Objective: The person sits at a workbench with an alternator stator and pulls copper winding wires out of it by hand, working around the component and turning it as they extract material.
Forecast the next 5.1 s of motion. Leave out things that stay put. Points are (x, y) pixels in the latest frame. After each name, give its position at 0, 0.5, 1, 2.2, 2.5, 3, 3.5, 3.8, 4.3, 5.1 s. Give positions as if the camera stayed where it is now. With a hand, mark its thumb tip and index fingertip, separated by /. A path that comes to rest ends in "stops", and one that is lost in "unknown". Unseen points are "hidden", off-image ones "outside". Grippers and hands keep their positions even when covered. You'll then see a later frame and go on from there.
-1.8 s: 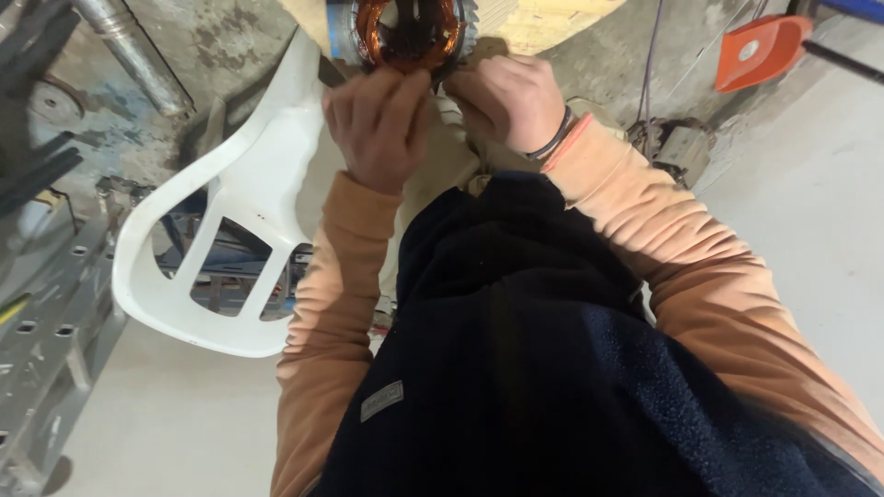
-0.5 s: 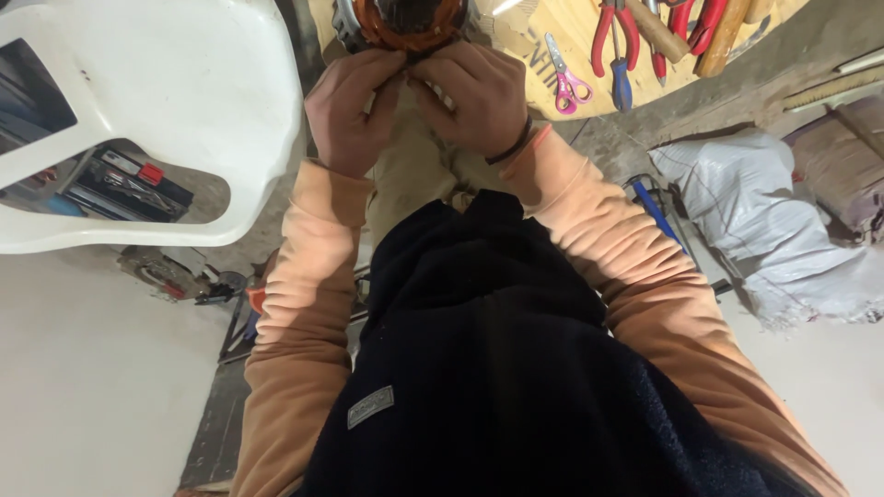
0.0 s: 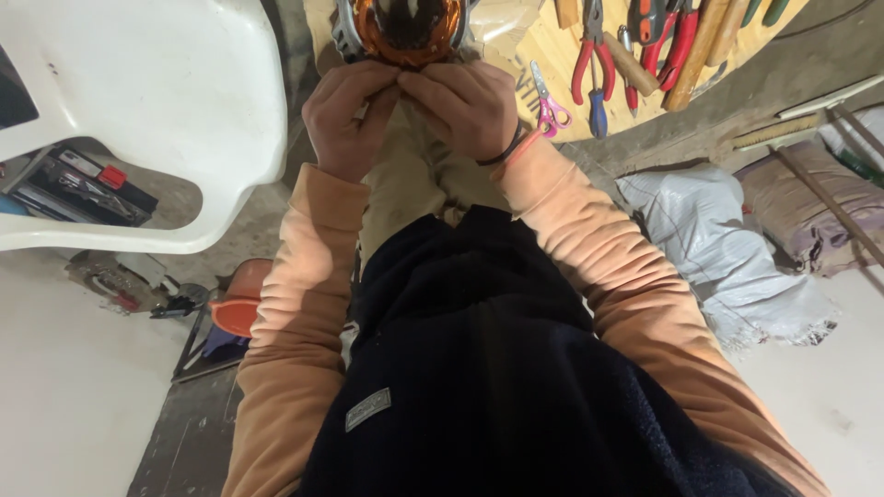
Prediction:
finned metal stator with copper windings: (406, 22) (394, 4) (399, 5) (410, 2) (407, 3) outside outside (405, 1) (401, 1) outside
left hand: (391, 85)/(389, 72) (385, 89)/(388, 71) (382, 86)/(383, 79) (383, 84)/(379, 79) (385, 98)/(392, 86) (390, 94)/(396, 81) (392, 90)/(392, 83) (380, 88)/(384, 74) (395, 90)/(407, 79) (391, 90)/(400, 68)
right hand: (411, 99)/(405, 75) (418, 97)/(403, 77) (409, 96)/(402, 75) (409, 102)/(411, 88) (412, 101)/(420, 87) (413, 99)/(415, 76) stops

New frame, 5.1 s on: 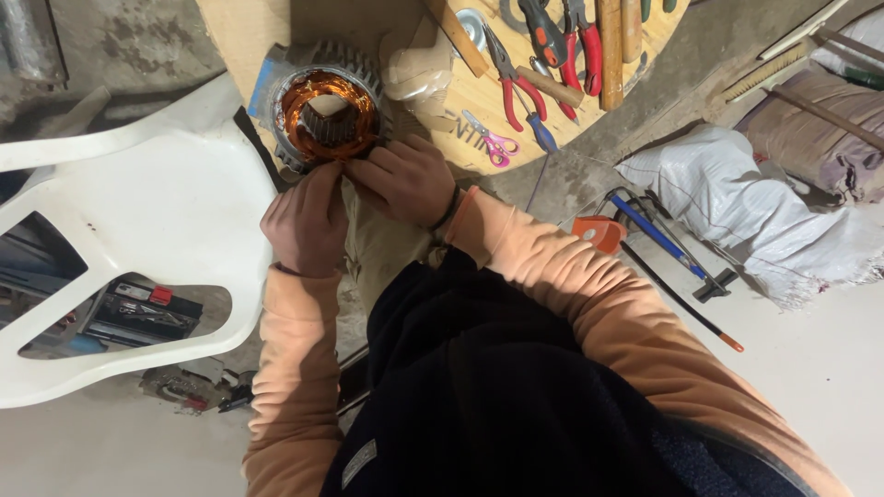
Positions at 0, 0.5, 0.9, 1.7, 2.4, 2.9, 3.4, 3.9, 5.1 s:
finned metal stator with copper windings: (325, 109) (329, 115) (319, 117) (331, 126) (318, 129) (319, 130) (324, 126) stops
left hand: (334, 183)/(334, 165) (304, 174)/(280, 155) (307, 173)/(292, 154) (316, 192)/(319, 175) (305, 171)/(285, 143) (296, 149)/(282, 133) (292, 137)/(278, 131) (305, 106)/(288, 97) (304, 116)/(298, 92)
right hand: (355, 184)/(352, 169) (374, 173)/(369, 158) (345, 175)/(339, 158) (364, 184)/(344, 173) (333, 125)/(319, 103) (330, 113)/(327, 103) (353, 100)/(357, 78) (343, 74)/(349, 66) (356, 122)/(349, 103)

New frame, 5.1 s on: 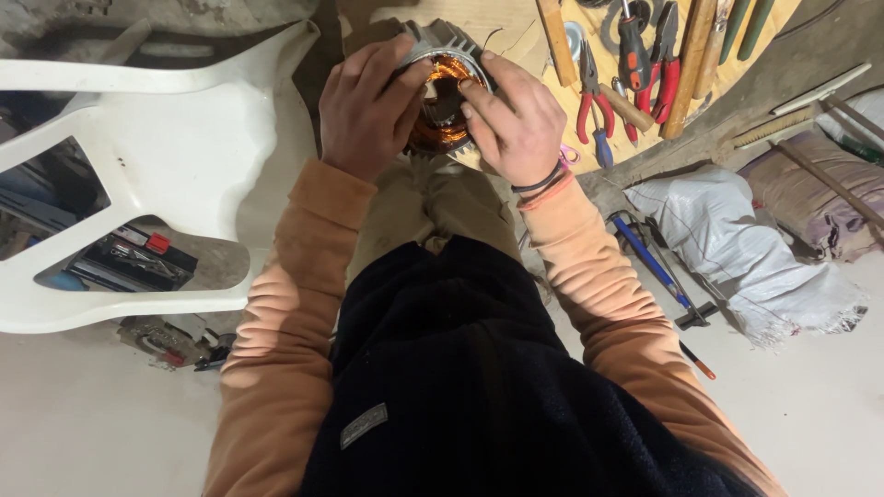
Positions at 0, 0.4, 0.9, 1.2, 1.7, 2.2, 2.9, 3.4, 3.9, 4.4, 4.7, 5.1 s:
left hand: (421, 87)/(426, 63) (421, 82)/(424, 57) (447, 93)/(450, 84) (451, 78)/(454, 66) (455, 65)/(449, 65) (435, 85)/(434, 60) (413, 142)/(406, 126) (410, 151)/(401, 137) (405, 142)/(403, 134) (403, 153)/(411, 138) (407, 139)/(422, 128) (416, 136)/(425, 132)
right hand: (469, 104)/(470, 84) (479, 101)/(484, 84) (484, 89)/(491, 78) (477, 101)/(479, 85) (474, 127)/(470, 92) (482, 123)/(483, 89) (477, 108)/(486, 96) (474, 148)/(478, 134) (454, 151)/(445, 134) (456, 162)/(450, 141) (474, 151)/(478, 129) (480, 150)/(481, 131)

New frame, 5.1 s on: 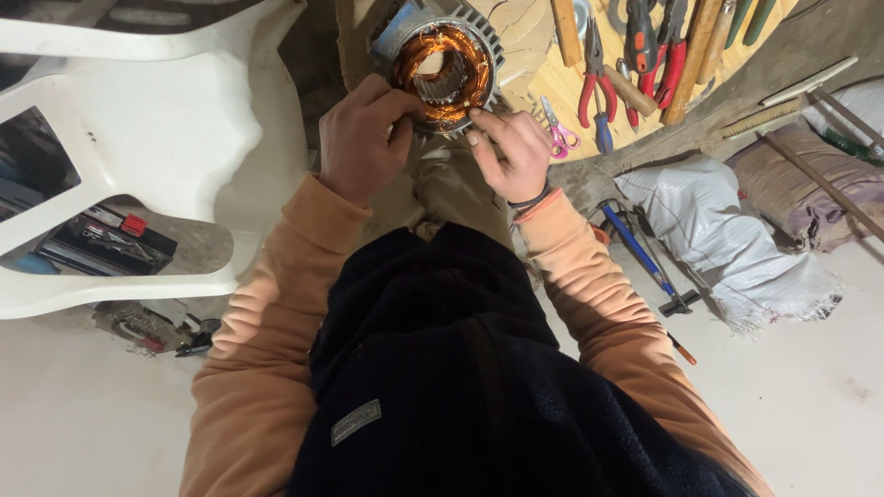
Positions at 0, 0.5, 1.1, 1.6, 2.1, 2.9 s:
finned metal stator with copper windings: (442, 68) (444, 68) (444, 72) (466, 79) (438, 133) (443, 100)
left hand: (408, 116)/(417, 112) (403, 129)/(411, 115) (401, 62)/outside (409, 75)/(412, 18) (402, 115)/(380, 50) (423, 29)/(425, 21)
right hand: (474, 133)/(477, 113) (463, 140)/(463, 122) (435, 147)/(503, 47) (453, 158)/(521, 61) (487, 114)/(440, 103) (462, 122)/(421, 142)

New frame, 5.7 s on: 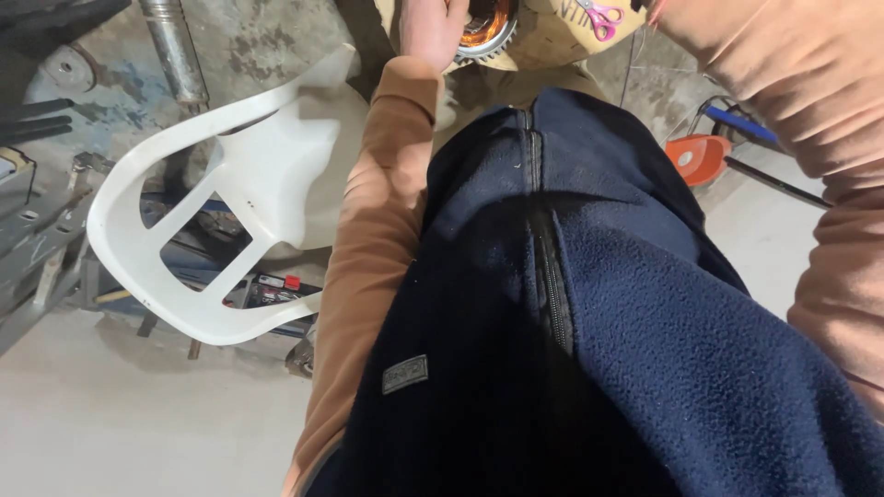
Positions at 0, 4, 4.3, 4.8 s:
finned metal stator with copper windings: (477, 25) hidden (478, 48) (485, 54)

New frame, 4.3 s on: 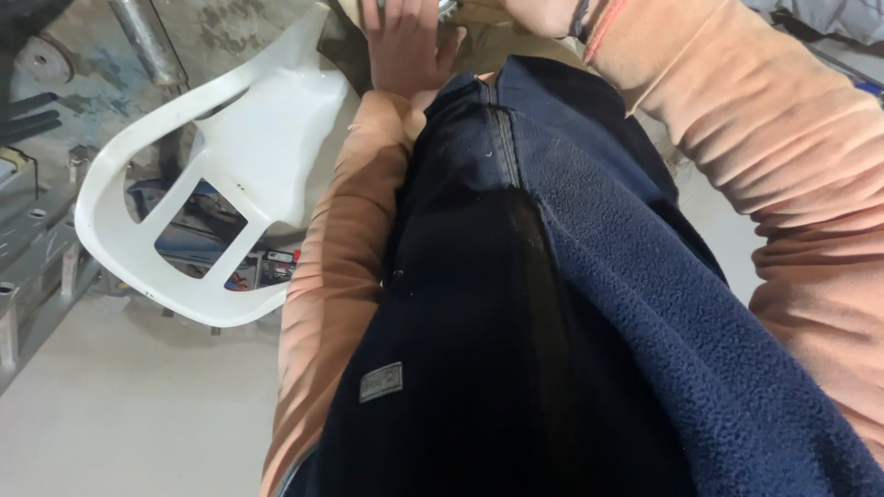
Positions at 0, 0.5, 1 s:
left hand: (457, 24)/outside (451, 28)/outside (453, 31)/(444, 9)

